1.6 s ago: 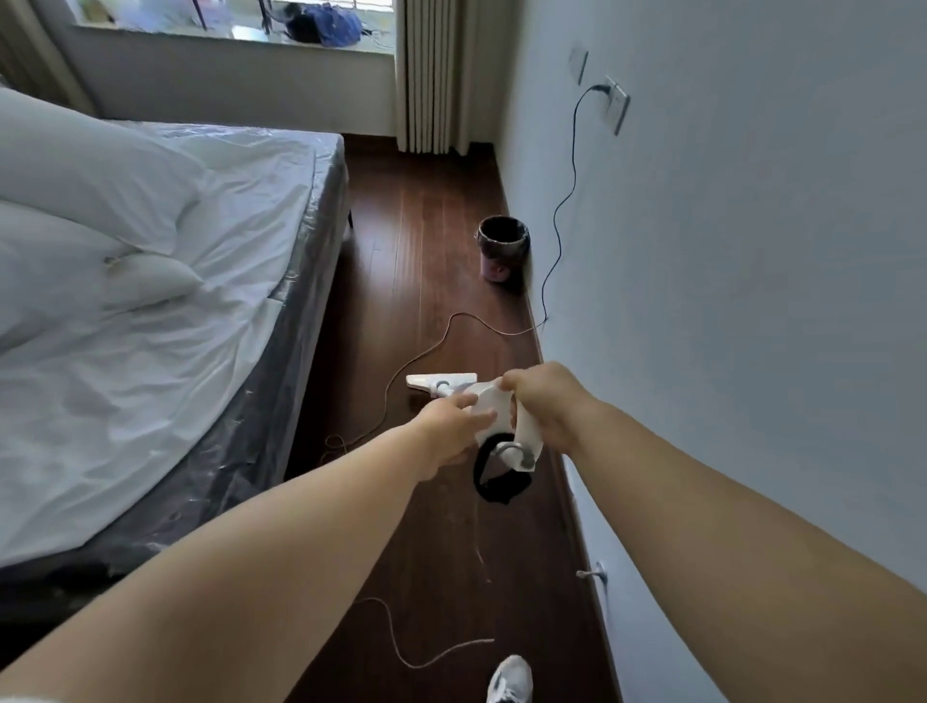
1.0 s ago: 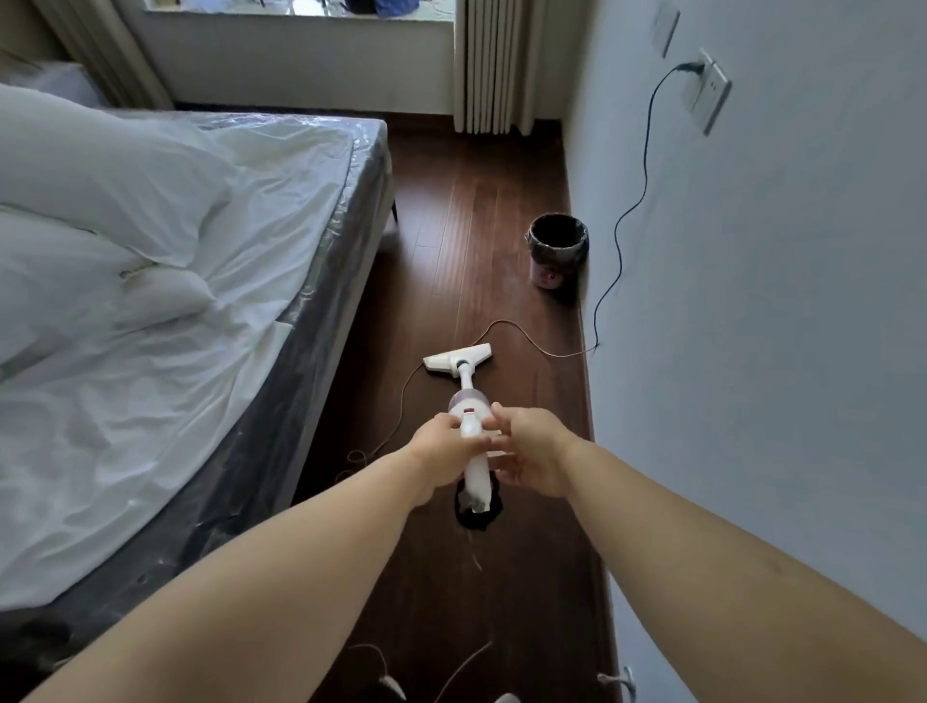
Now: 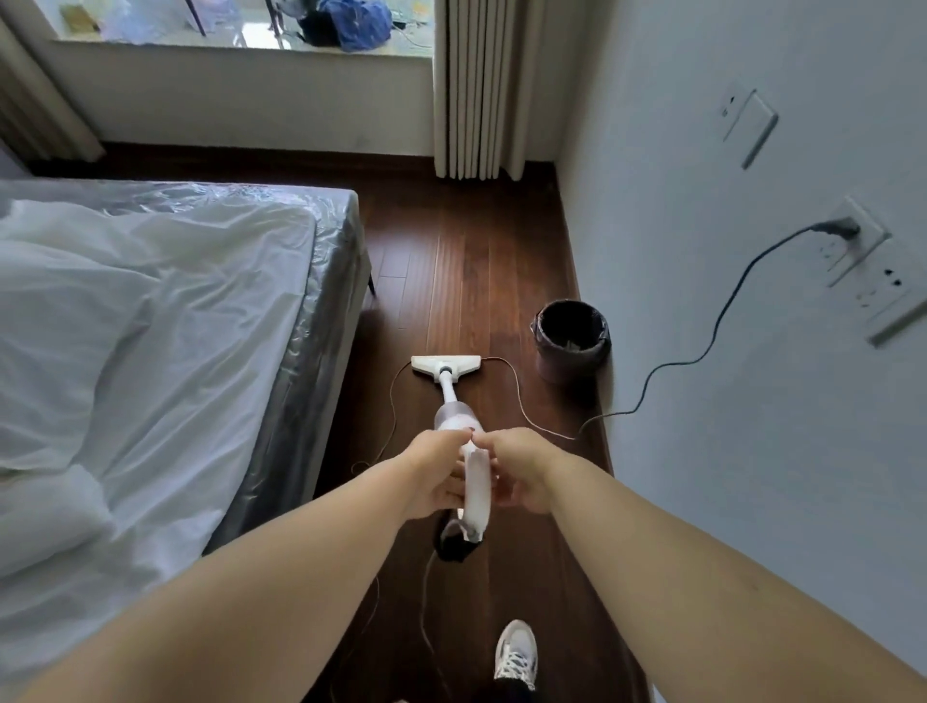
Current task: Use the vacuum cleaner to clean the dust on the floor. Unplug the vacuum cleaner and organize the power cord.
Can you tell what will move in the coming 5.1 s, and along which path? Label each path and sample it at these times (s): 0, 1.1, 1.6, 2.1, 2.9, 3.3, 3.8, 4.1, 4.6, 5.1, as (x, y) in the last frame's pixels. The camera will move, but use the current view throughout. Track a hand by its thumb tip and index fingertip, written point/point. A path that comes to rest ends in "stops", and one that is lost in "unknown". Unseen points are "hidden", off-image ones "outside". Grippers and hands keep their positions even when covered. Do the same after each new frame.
white stick vacuum cleaner: (459, 425) (512, 390) (481, 368) (498, 394) (638, 322) (633, 323) (649, 327) (647, 329) (646, 327) (568, 321)
grey power cord with plug: (550, 432) (550, 432) (550, 432) (588, 362) (733, 300) (721, 275) (733, 274) (735, 275) (711, 269) (606, 262)
black cable strap: (455, 542) (536, 504) (502, 480) (472, 444) (619, 378) (617, 377) (633, 377) (641, 373) (647, 373) (569, 377)
left hand: (471, 437)/(481, 468) (541, 413)/(531, 436) (535, 384)/(543, 403) (525, 366)/(523, 363) (653, 292)/(655, 292) (647, 299)/(649, 297) (660, 301)/(661, 300) (658, 301)/(661, 300) (655, 302)/(665, 300) (579, 282)/(586, 300)
right hand: (470, 439)/(455, 454) (535, 428)/(525, 433) (530, 394)/(510, 405) (603, 348)/(601, 357) (818, 210)/(795, 226) (818, 222)/(791, 226) (807, 225)/(783, 227) (802, 226)/(780, 229) (681, 265)/(670, 266) (585, 301)/(576, 300)

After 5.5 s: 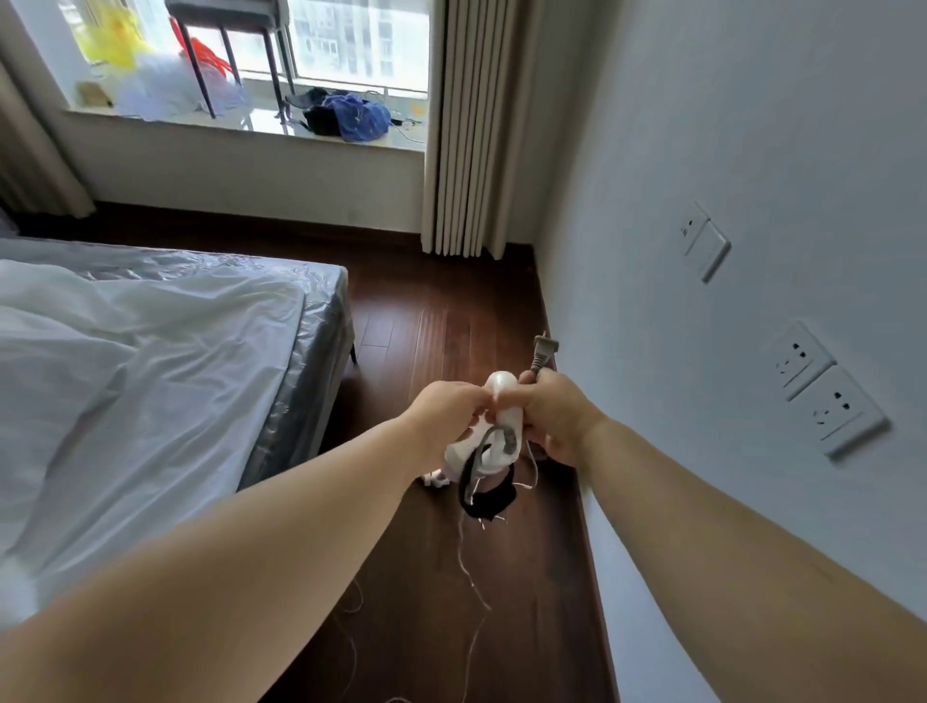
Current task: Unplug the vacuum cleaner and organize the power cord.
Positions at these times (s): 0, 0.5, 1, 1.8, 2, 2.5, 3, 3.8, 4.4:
white stick vacuum cleaner: (471, 451) (492, 375) (492, 254) (439, 141) (445, 134) (482, 105) (507, 80) (550, 83) (560, 66)
grey power cord with plug: (542, 357) (543, 249) (561, 254) (479, 163) (490, 157) (514, 129) (535, 109) (558, 96) (561, 98)
black cable strap: (490, 496) (527, 391) (529, 228) (470, 127) (480, 120) (508, 96) (533, 79) (563, 66) (571, 71)
left hand: (488, 400)/(497, 407) (522, 311)/(513, 307) (492, 166)/(485, 171) (450, 105)/(439, 109) (460, 99)/(449, 104) (494, 78)/(485, 81) (524, 60)/(517, 66) (558, 68)/(557, 73) (569, 73)/(570, 75)
right hand: (489, 406)/(517, 385) (522, 292)/(519, 286) (531, 163)/(523, 171) (482, 119)/(487, 108) (489, 115)/(499, 100) (515, 95)/(517, 87) (538, 80)/(541, 71) (560, 70)/(564, 71) (567, 80)/(573, 72)

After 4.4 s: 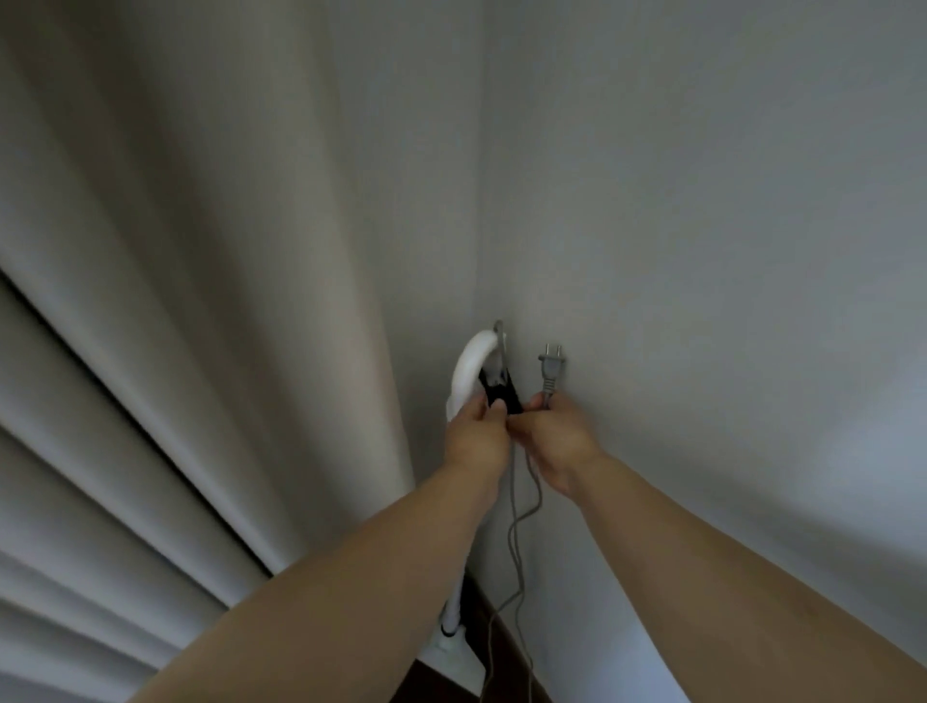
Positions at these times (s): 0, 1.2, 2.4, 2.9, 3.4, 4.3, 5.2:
white stick vacuum cleaner: (461, 394) (441, 492) (466, 445) (465, 431) stops
grey power cord with plug: (529, 510) (481, 529) (523, 492) (556, 565) outside outside hidden
black cable strap: (501, 396) (481, 427) (511, 385) (566, 489) (483, 592) outside hidden
left hand: (498, 405)/(493, 391) (468, 418)/(470, 411) (456, 399)/(454, 342) (542, 489)/(555, 468) (463, 589)/(478, 596) outside unknown
right hand: (508, 432)/(527, 413) (472, 433)/(465, 426) (535, 373)/(534, 377) (557, 426)/(556, 434) (606, 546)/(624, 639) outside unknown

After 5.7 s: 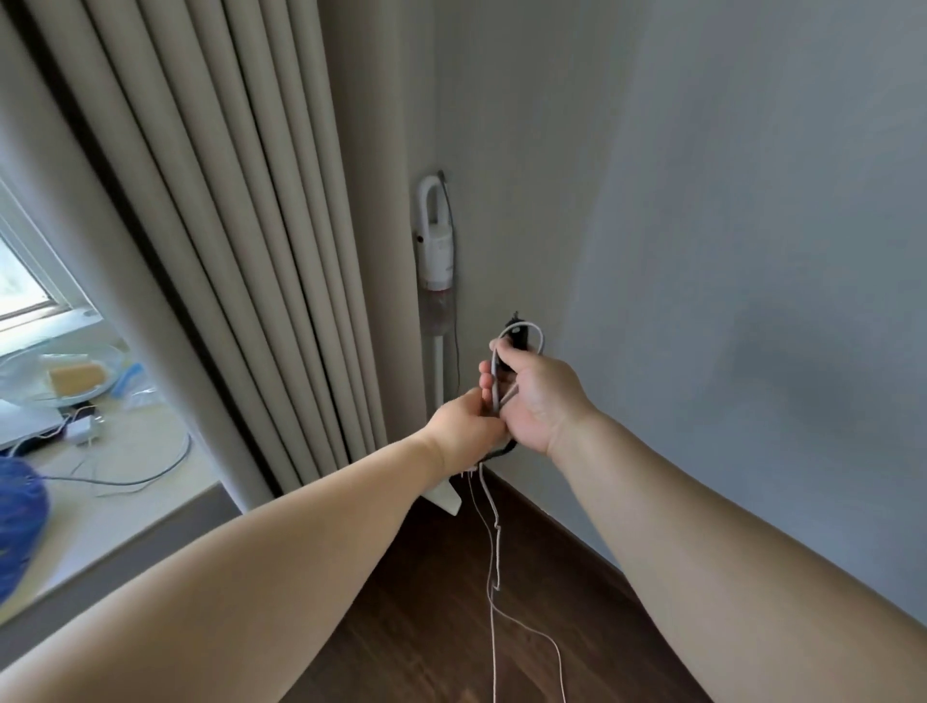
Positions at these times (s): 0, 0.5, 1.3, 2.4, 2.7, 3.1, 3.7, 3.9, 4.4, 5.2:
grey power cord with plug: (487, 475) (433, 442) (426, 480) (437, 406) (412, 392) (376, 420) (307, 378) (409, 403) (385, 403) (422, 421)
black cable strap: (511, 348) (520, 439) (516, 390) (477, 350) (495, 364) (425, 451) (528, 448) (487, 399) (523, 398) (518, 322)
left hand: (503, 431)/(506, 413) (436, 328)/(448, 363) (400, 388)/(405, 402) (481, 419)/(468, 427) (435, 374)/(435, 421) (376, 356)/(385, 399) (323, 356)/(333, 391) (450, 395)/(433, 411) (420, 388)/(408, 430) (472, 416)/(433, 457)
right hand: (495, 344)/(492, 353) (516, 445)/(509, 451) (499, 401)/(511, 401) (461, 368)/(448, 367) (491, 408)/(472, 383) (429, 462)/(413, 465) (505, 462)/(520, 467) (460, 431)/(473, 411) (513, 419)/(515, 410) (496, 346)/(499, 333)

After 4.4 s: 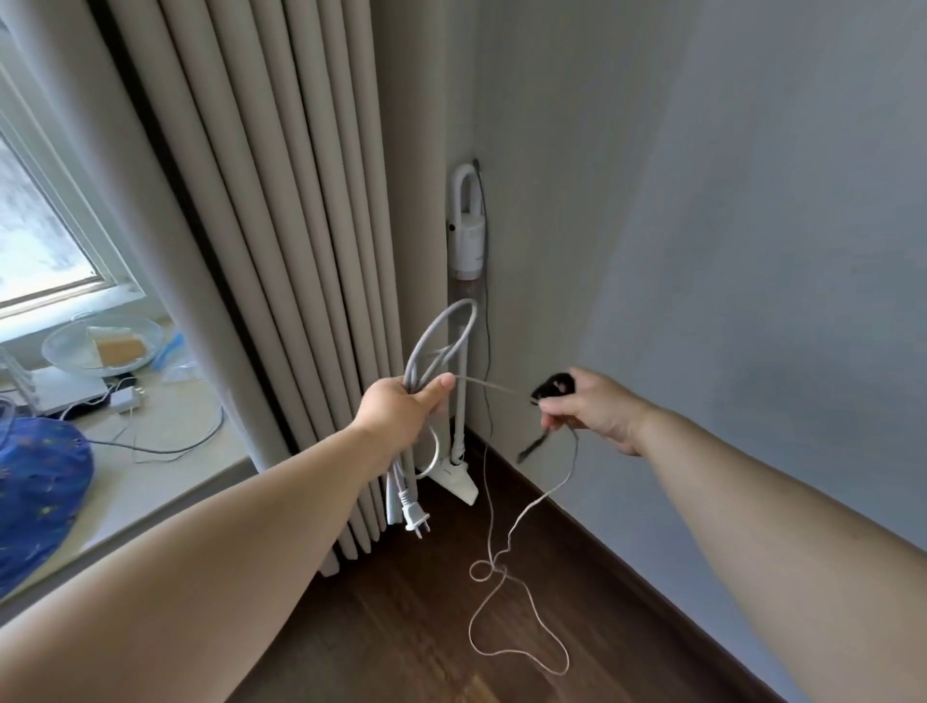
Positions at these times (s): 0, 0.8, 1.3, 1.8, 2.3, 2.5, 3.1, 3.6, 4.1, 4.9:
grey power cord with plug: (417, 384) (454, 403) (459, 406) (446, 400) (318, 394) (351, 390) (404, 396) (439, 421) (433, 411) (342, 376)
black cable strap: (553, 387) (553, 309) (532, 379) (474, 430) (543, 502) (529, 445) (517, 400) (501, 353) (529, 392) (551, 499)
left hand: (453, 370)/(439, 411) (504, 400)/(462, 439) (489, 397)/(482, 434) (471, 355)/(468, 396) (315, 338)/(332, 375) (366, 356)/(369, 384) (450, 385)/(415, 411) (489, 415)/(465, 434) (464, 395)/(461, 423) (348, 329)/(358, 356)
right hand: (543, 407)/(544, 398) (529, 333)/(534, 320) (536, 356)/(534, 359) (462, 471)/(435, 440) (523, 485)/(537, 498) (501, 469)/(519, 444) (506, 421)/(507, 412) (476, 373)/(472, 375) (521, 418)/(508, 410) (519, 459)/(529, 475)

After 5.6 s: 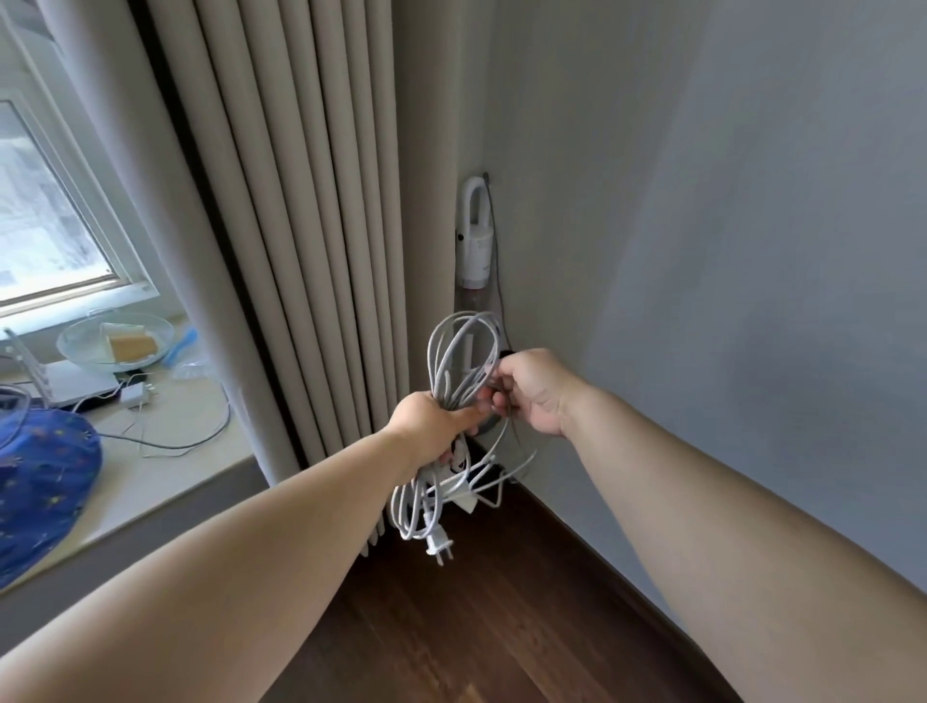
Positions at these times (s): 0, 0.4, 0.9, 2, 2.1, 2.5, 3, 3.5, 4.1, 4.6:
grey power cord with plug: (446, 406) (379, 389) (430, 407) (445, 411) (443, 412) (421, 414) (419, 389) (340, 381) (422, 409) (361, 410)
black cable strap: (503, 362) (550, 395) (512, 327) (488, 381) (482, 368) (521, 351) (465, 437) (535, 457) (480, 402) (591, 377)
left hand: (494, 403)/(469, 431) (412, 371)/(401, 396) (450, 394)/(446, 427) (487, 381)/(469, 426) (493, 397)/(470, 430) (455, 404)/(439, 434) (440, 350)/(447, 378) (350, 343)/(361, 367) (467, 404)/(450, 403) (374, 398)/(376, 417)
right hand: (492, 376)/(481, 377) (528, 410)/(535, 406) (490, 340)/(504, 335) (473, 381)/(475, 391) (470, 363)/(468, 372) (488, 352)/(496, 364) (454, 467)/(442, 454) (526, 497)/(529, 471) (466, 449)/(473, 418) (566, 395)/(582, 387)

